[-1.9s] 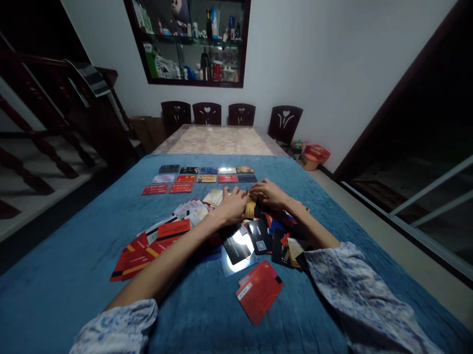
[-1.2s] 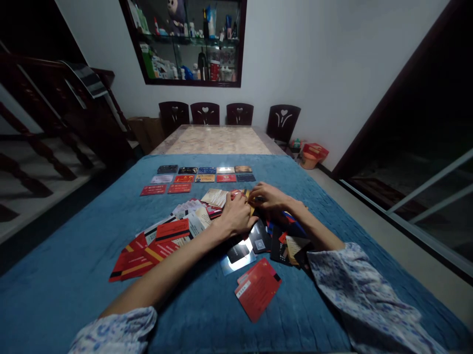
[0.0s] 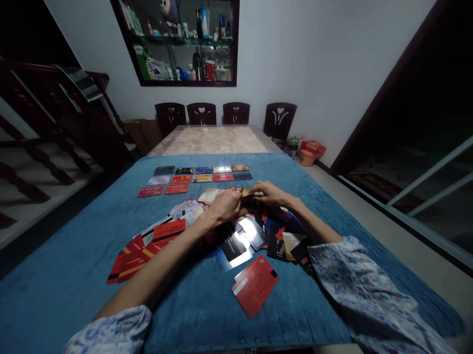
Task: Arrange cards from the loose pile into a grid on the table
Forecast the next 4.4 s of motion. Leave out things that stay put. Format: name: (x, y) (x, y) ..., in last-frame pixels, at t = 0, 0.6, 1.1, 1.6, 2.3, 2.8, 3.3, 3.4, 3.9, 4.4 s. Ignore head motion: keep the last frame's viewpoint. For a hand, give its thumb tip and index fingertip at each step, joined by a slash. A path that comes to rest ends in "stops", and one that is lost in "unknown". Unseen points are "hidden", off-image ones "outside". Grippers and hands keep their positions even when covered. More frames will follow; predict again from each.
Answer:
left hand: (236, 201)/(240, 206) (235, 196)/(239, 200) (235, 196)/(238, 198) (232, 194)/(237, 192) (232, 199)/(238, 192) (232, 205)/(237, 195) (233, 204)/(237, 194) (233, 205)/(237, 194) (240, 205)/(239, 192) (238, 205)/(241, 195)
right hand: (252, 198)/(247, 201) (252, 199)/(245, 199) (251, 184)/(251, 184) (247, 185)/(244, 183) (244, 193)/(240, 191) (255, 203)/(245, 191) (253, 204)/(243, 191) (252, 205)/(244, 191) (250, 203)/(245, 192) (251, 204)/(247, 194)

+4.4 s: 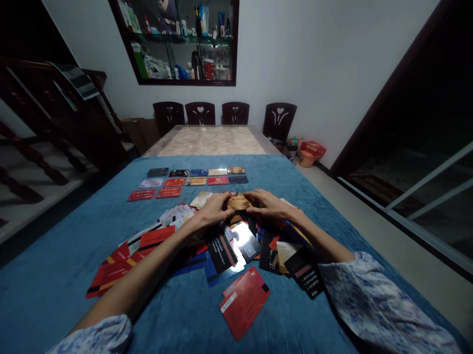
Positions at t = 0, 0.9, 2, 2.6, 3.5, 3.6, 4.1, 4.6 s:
gold-brown card: (238, 203) (239, 178) (237, 168) stops
left hand: (232, 211)/(235, 200) (229, 188)/(231, 183) (229, 174)/(230, 173) (229, 175)/(230, 174) (220, 176)/(222, 173) (219, 178)/(220, 175) (209, 192)/(209, 190) (208, 203)/(202, 204)
right hand: (246, 210)/(242, 199) (248, 187)/(246, 182) (244, 173)/(241, 170) (244, 174)/(241, 172) (244, 172)/(241, 168) (246, 172)/(240, 170) (231, 181)/(225, 181) (214, 194)/(207, 193)

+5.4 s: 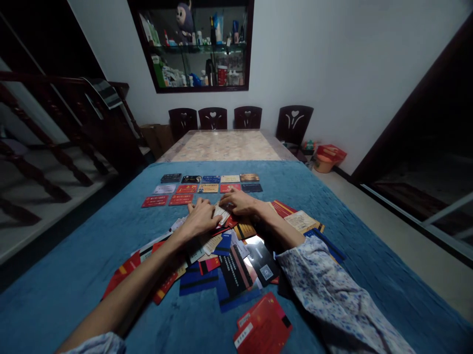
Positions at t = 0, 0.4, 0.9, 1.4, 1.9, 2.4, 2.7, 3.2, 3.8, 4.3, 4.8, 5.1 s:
black and gold card with white back: (221, 213) (222, 212) (218, 204) (217, 200) (216, 201) (214, 198) (216, 198) (215, 199) (217, 199) (216, 198) (204, 189) (197, 183)
left hand: (220, 216)/(215, 219) (217, 213)/(215, 223) (210, 204)/(212, 212) (206, 205)/(213, 206) (204, 205)/(212, 199) (203, 199)/(208, 193) (204, 203)/(209, 194) (205, 208)/(210, 194) (207, 206)/(211, 196) (206, 205)/(210, 197) (194, 198)/(200, 189) (191, 191)/(194, 183)
right hand: (232, 209)/(218, 209) (228, 207)/(220, 208) (226, 200)/(221, 201) (227, 199)/(219, 195) (227, 198)/(220, 194) (229, 200)/(217, 189) (227, 202)/(217, 190) (227, 203)/(218, 189) (226, 204)/(219, 190) (225, 206)/(219, 191) (212, 198)/(211, 185) (206, 191)/(205, 180)

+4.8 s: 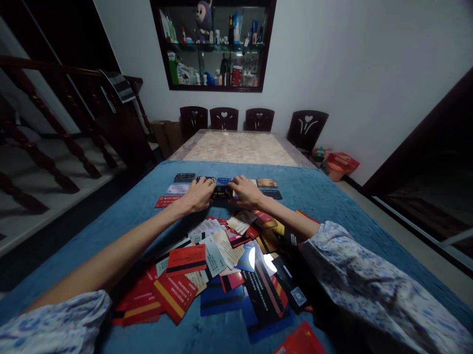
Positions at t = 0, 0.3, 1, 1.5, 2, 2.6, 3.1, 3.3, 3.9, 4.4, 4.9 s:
black and gold card with white back: (222, 192) (215, 184) (206, 180) stops
left hand: (210, 200)/(216, 191) (207, 192)/(209, 184) (197, 184)/(201, 180) (195, 184)/(200, 183) (195, 185)/(201, 184) (194, 185)/(203, 182) (196, 184)/(203, 181) (199, 189)/(204, 186) (195, 205)/(200, 205) (190, 223)/(196, 219) (177, 242)/(185, 236)
right hand: (229, 202)/(228, 188) (222, 193)/(222, 181) (215, 185)/(214, 179) (214, 185)/(214, 181) (214, 186)/(214, 181) (214, 185)/(214, 181) (219, 184)/(216, 182) (222, 188)/(219, 188) (221, 203)/(218, 205) (202, 233)/(200, 230) (197, 268)/(192, 250)

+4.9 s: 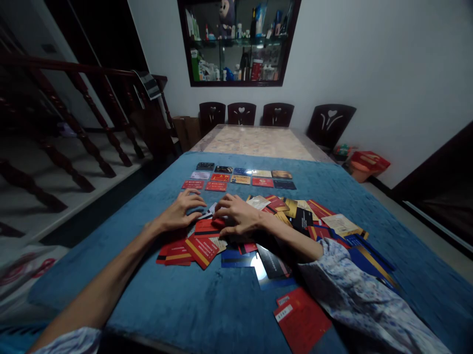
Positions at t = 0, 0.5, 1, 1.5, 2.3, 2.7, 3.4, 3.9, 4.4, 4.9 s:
red-orange card with black stripe: (209, 226) (209, 222) (211, 220) (212, 214) (211, 205) (211, 203) (211, 200) (211, 196) (212, 187) (212, 185)
left hand: (201, 214)/(208, 210) (205, 231)/(210, 221) (206, 226)/(211, 219) (205, 216)/(209, 217) (200, 205)/(207, 202) (200, 206)/(208, 197) (204, 207)/(209, 193) (206, 203)/(212, 188) (204, 195)/(212, 185) (206, 192)/(212, 186)
right hand: (218, 234)/(213, 222) (220, 233)/(217, 220) (221, 229)/(218, 219) (220, 218)/(221, 214) (225, 204)/(217, 198) (228, 205)/(217, 196) (227, 205)/(220, 191) (223, 203)/(221, 189) (221, 195)/(224, 189) (223, 193)/(225, 188)

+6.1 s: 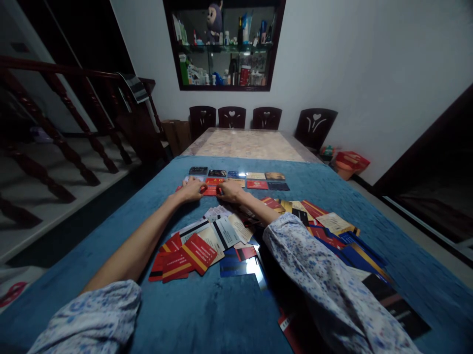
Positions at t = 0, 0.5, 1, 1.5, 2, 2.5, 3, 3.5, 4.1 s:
black card with white back: (256, 210) (256, 210) (256, 210) (256, 210) (256, 210) (257, 209) (257, 205) (253, 201) (250, 200)
left hand: (200, 195)/(206, 192) (199, 196)/(207, 193) (214, 197)/(219, 195) (243, 207)/(245, 207) (250, 214)/(246, 216) (248, 213)/(243, 220) (243, 207)/(247, 210) (235, 201)/(243, 197) (233, 204)/(242, 195)
right hand: (218, 195)/(219, 193) (226, 194)/(222, 189) (242, 191)/(238, 192) (257, 201)/(252, 201) (260, 208)/(252, 206) (258, 209)/(252, 205) (259, 199)/(254, 200) (257, 198)/(250, 192) (258, 201)/(249, 192)

